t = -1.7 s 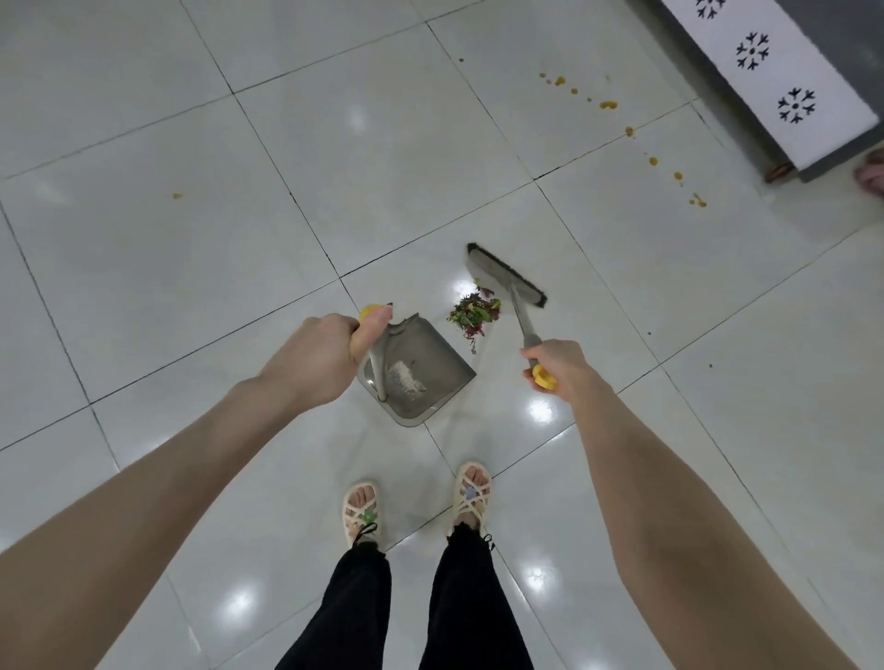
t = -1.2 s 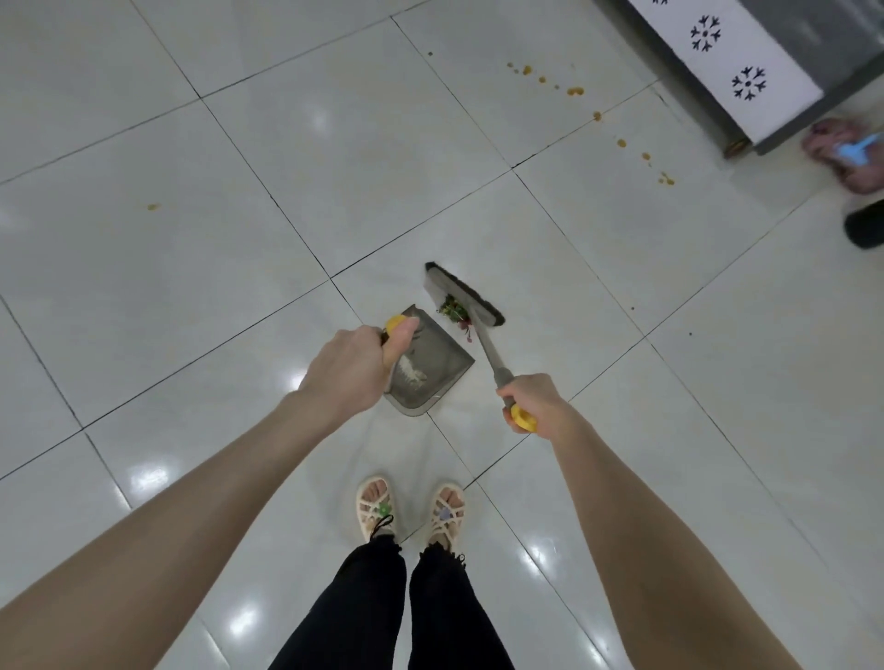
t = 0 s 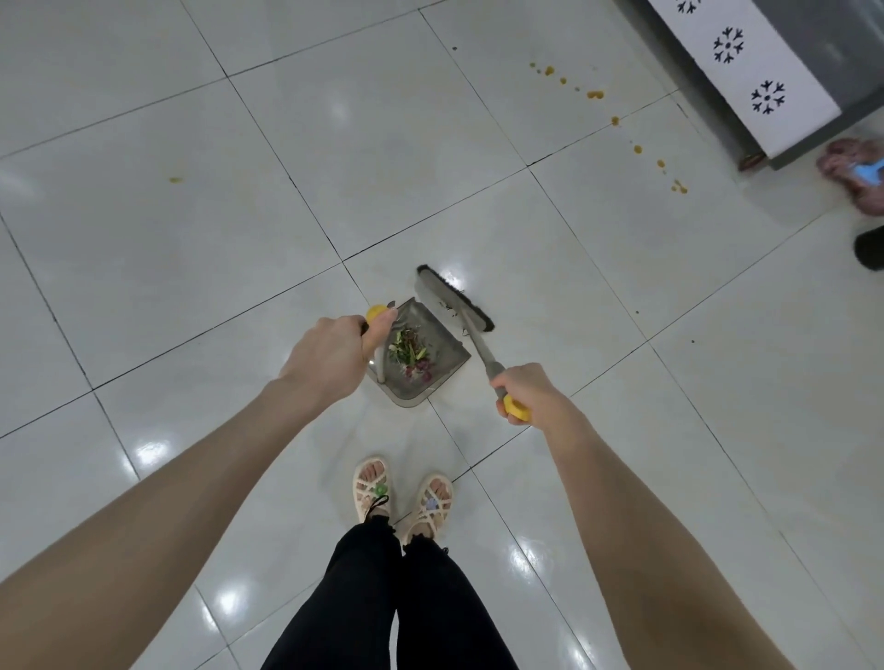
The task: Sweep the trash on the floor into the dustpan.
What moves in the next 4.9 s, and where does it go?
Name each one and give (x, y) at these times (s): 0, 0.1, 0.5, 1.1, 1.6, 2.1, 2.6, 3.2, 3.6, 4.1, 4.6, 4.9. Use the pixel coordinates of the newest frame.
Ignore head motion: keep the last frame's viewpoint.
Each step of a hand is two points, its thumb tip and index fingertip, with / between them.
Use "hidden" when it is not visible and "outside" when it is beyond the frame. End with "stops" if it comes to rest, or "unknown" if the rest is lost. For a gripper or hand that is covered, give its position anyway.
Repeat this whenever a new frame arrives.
gray dustpan with yellow-tipped handle: (417, 354) (417, 360) (407, 375) (392, 386) (382, 398) (378, 402) (358, 414) (354, 424) (362, 445) (329, 492) (206, 557) (179, 554)
gray broom with yellow-tipped handle: (471, 329) (469, 359) (480, 352) (444, 371) (456, 355) (446, 369) (442, 369) (446, 371) (427, 407) (429, 407) (348, 468) (321, 466)
pile of green and red vegetable scraps: (410, 351) (411, 353) (405, 359) (399, 361) (391, 372) (389, 374) (375, 379) (370, 382) (370, 391) (350, 410) (313, 432) (302, 433)
left hand: (390, 307)/(353, 355) (393, 308)/(356, 354) (379, 336)/(344, 382) (363, 337)/(330, 386) (344, 357)/(314, 408) (332, 363)/(304, 416) (311, 377)/(281, 434) (309, 389)/(285, 445) (310, 410)/(285, 462) (272, 464)/(250, 506) (150, 506)/(132, 554) (127, 505)/(96, 562)
right hand: (497, 391)/(498, 388) (505, 406)/(506, 403) (540, 401)/(537, 402) (495, 404)/(496, 406) (492, 400)/(495, 403) (502, 410)/(504, 413) (473, 409)/(475, 412) (494, 413)/(497, 414) (491, 444)/(490, 448) (469, 446)/(470, 446) (395, 535)/(398, 534) (355, 527)/(354, 529)

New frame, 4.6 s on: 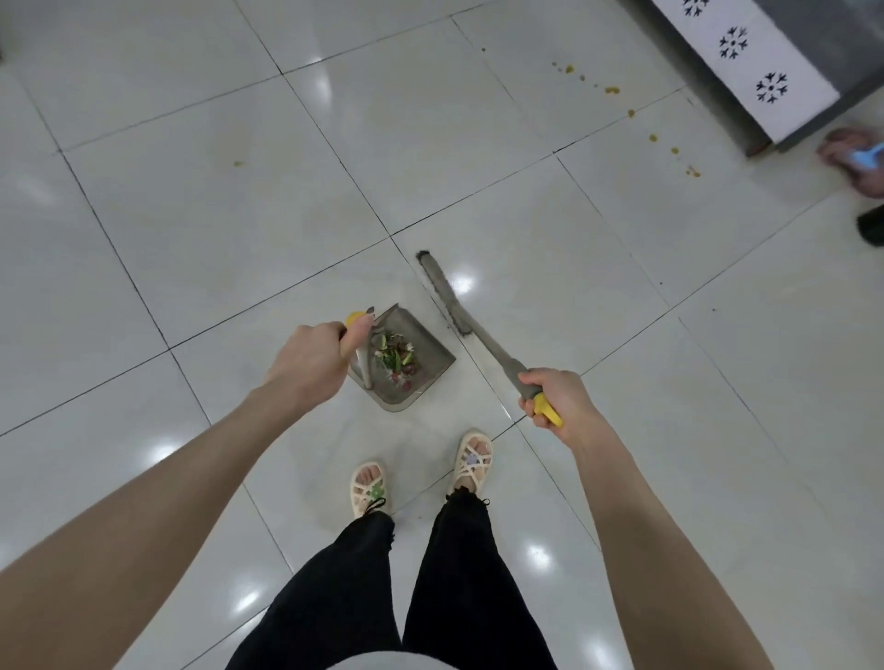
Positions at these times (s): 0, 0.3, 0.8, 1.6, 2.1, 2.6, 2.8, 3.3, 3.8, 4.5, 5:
gray dustpan with yellow-tipped handle: (402, 359) (381, 357) (360, 366) (344, 380) (326, 395) (324, 400) (327, 401) (326, 404) (330, 408) (397, 351) (437, 339)
gray broom with yellow-tipped handle: (477, 330) (449, 335) (446, 344) (424, 358) (414, 364) (403, 373) (401, 373) (410, 373) (388, 406) (465, 345) (503, 334)
pile of green and red vegetable scraps: (396, 356) (376, 356) (353, 365) (340, 378) (320, 394) (318, 398) (321, 399) (320, 402) (326, 403) (392, 349) (434, 337)
left hand: (369, 311)/(344, 359) (348, 314)/(319, 362) (322, 330)/(294, 374) (307, 342)/(274, 389) (286, 352)/(260, 401) (286, 349)/(257, 402) (288, 350)/(258, 403) (287, 353)/(261, 406) (284, 366)/(266, 408) (359, 290)/(338, 333) (411, 270)/(375, 314)
right hand: (519, 380)/(520, 382) (479, 384)/(478, 385) (494, 404)/(491, 399) (465, 412)/(463, 411) (463, 421)/(460, 417) (463, 425)/(460, 425) (448, 422)/(449, 423) (457, 422)/(456, 422) (452, 454)/(451, 454) (513, 403)/(515, 405) (536, 389)/(542, 394)

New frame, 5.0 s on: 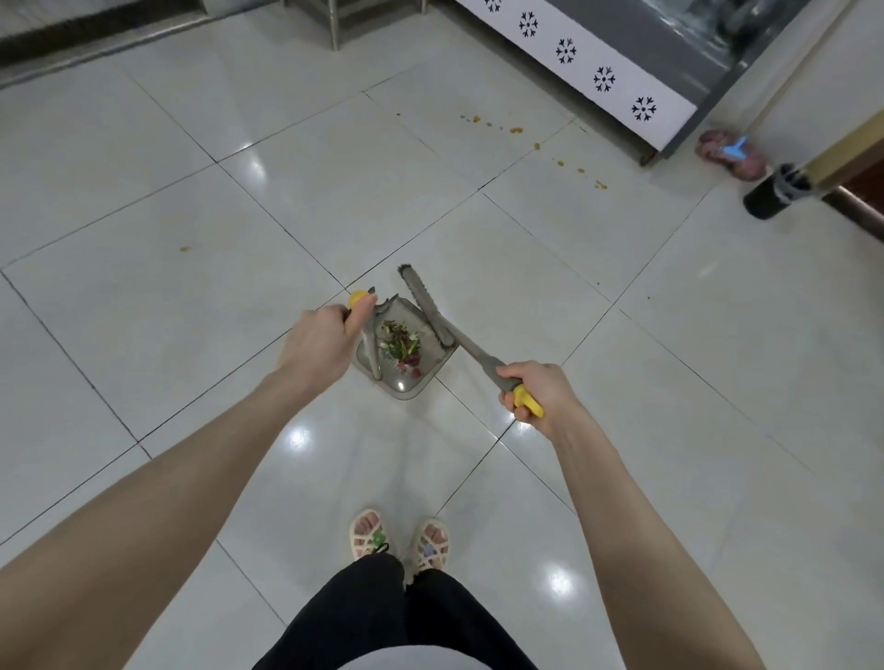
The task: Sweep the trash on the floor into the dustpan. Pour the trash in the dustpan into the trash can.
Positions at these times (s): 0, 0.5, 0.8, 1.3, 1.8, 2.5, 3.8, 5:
gray dustpan with yellow-tipped handle: (403, 348) (457, 314) (533, 274) (719, 177) (842, 111) outside outside outside
gray broom with yellow-tipped handle: (459, 336) (504, 314) (570, 278) (741, 195) (872, 126) outside outside outside
pile of green and red vegetable scraps: (401, 347) (457, 311) (534, 273) (720, 176) (844, 111) outside outside outside
left hand: (370, 293)/(346, 338) (444, 251)/(412, 297) (529, 204)/(491, 248) (734, 107)/(697, 143) (881, 39)/(822, 78) outside outside outside
right hand: (497, 376)/(502, 379) (535, 357)/(541, 362) (597, 318)/(604, 322) (761, 229)/(765, 232) outside outside outside outside

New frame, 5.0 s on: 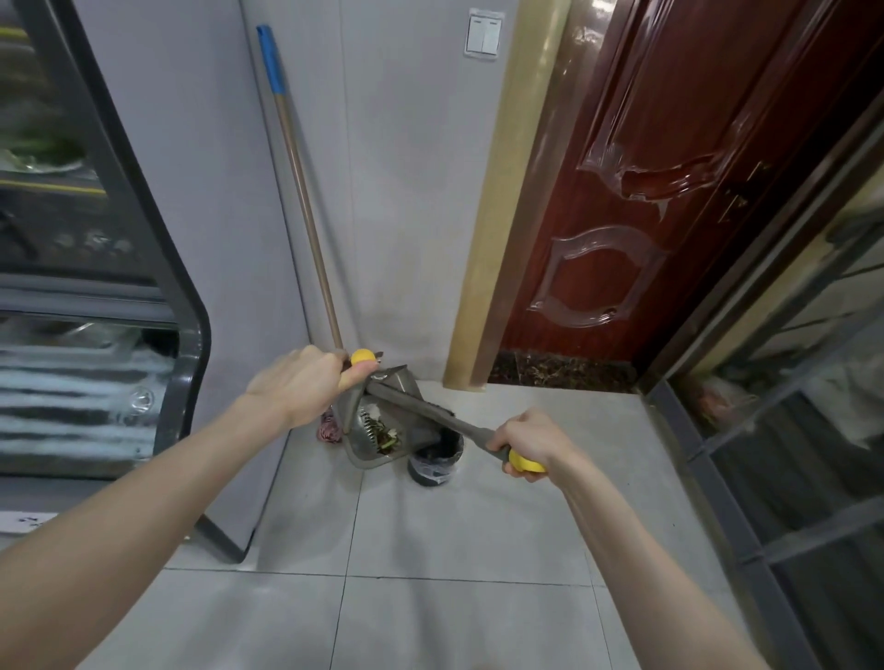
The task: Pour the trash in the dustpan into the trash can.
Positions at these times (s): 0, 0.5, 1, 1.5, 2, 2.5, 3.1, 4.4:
gray dustpan with yellow-tipped handle: (384, 424) (491, 394) (523, 392) (537, 390) (552, 412) (563, 419) (565, 418) (582, 409)
gray broom with yellow-tipped handle: (442, 419) (533, 405) (560, 407) (571, 404) (581, 422) (596, 428) (603, 432) (613, 433)
pile of green and red vegetable scraps: (383, 435) (483, 401) (521, 402) (532, 397) (546, 421) (565, 436) (567, 438) hidden
left hand: (378, 360)/(346, 369) (516, 364)/(460, 366) (567, 375)/(508, 382) (570, 381)/(524, 379) (591, 398)/(546, 411) (613, 416)/(562, 416) (620, 428)/(558, 419) (621, 447)/(578, 434)
right hand: (492, 445)/(497, 447) (576, 431)/(582, 431) (593, 428)/(598, 430) (600, 426)/(610, 426) (604, 436)/(612, 435) (616, 444)/(624, 445) (621, 444)/(630, 445) (630, 450)/(642, 450)

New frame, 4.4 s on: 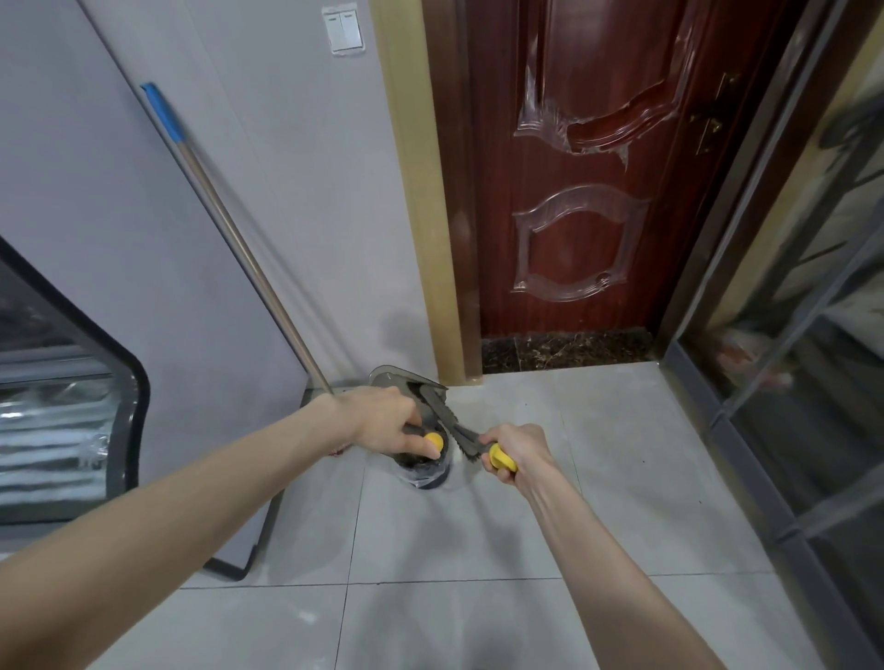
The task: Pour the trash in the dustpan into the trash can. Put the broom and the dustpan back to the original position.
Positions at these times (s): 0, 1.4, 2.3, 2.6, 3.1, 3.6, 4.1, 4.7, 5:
gray dustpan with yellow-tipped handle: (405, 410) (402, 403) (398, 414) (396, 410) (386, 422) (362, 425) (274, 460) (216, 487) (198, 471)
gray broom with yellow-tipped handle: (457, 430) (455, 424) (451, 428) (449, 427) (450, 425) (428, 416) (341, 430) (270, 458) (245, 440)
left hand: (442, 447)/(412, 437) (448, 441)/(413, 428) (446, 444)/(405, 433) (442, 447)/(413, 436) (435, 414)/(408, 404) (387, 391)/(356, 401) (275, 384)/(234, 420) (189, 423)/(185, 467) (158, 423)/(174, 461)
right hand: (482, 445)/(487, 445) (479, 435)/(486, 434) (472, 438)/(477, 437) (468, 434)/(473, 433) (469, 430)/(476, 427) (451, 417)/(458, 414) (365, 421)/(372, 413) (291, 439)/(292, 434) (262, 429)/(262, 423)

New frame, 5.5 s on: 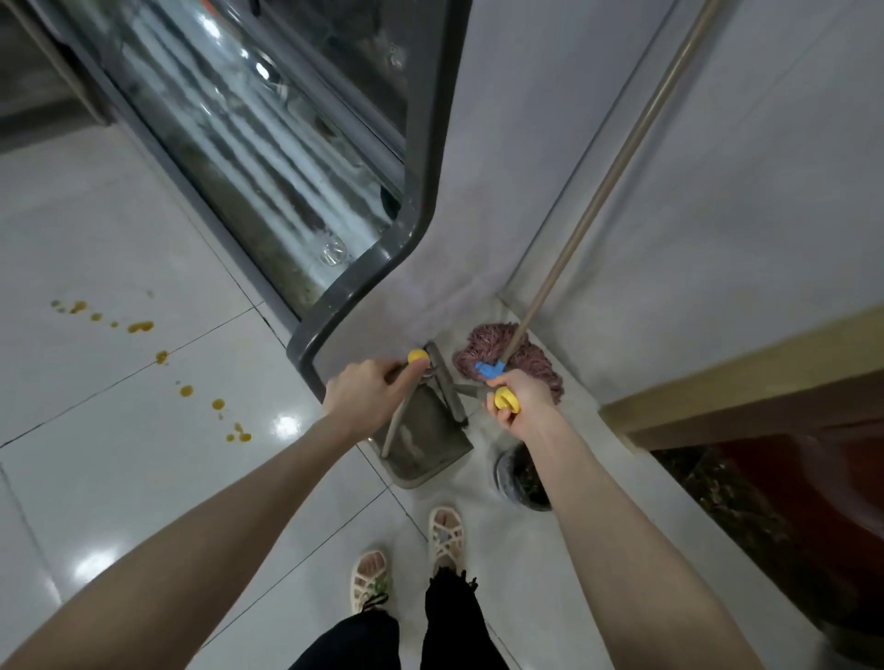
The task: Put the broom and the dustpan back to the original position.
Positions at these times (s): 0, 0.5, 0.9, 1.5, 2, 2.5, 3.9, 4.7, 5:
gray dustpan with yellow-tipped handle: (418, 434) (453, 369) (460, 358) (450, 369) (445, 379) (436, 390) (439, 395) (441, 390) (440, 387)
gray broom with yellow-tipped handle: (464, 390) (483, 352) (473, 341) (460, 353) (459, 348) (450, 350) (430, 348) stops
left hand: (427, 356)/(407, 381) (449, 307)/(426, 331) (443, 301)/(420, 326) (425, 322)/(409, 342) (421, 323)/(404, 348) (421, 326)/(406, 341) (417, 323)/(410, 338) (413, 319)/(410, 346) (412, 316)/(410, 350)
right hand: (489, 389)/(492, 381) (501, 344)/(502, 341) (482, 317)/(480, 318) (463, 320)/(467, 322) (468, 312)/(477, 322) (455, 299)/(460, 308) (439, 300)/(437, 297) (440, 311)/(447, 334) (436, 313)/(439, 340)

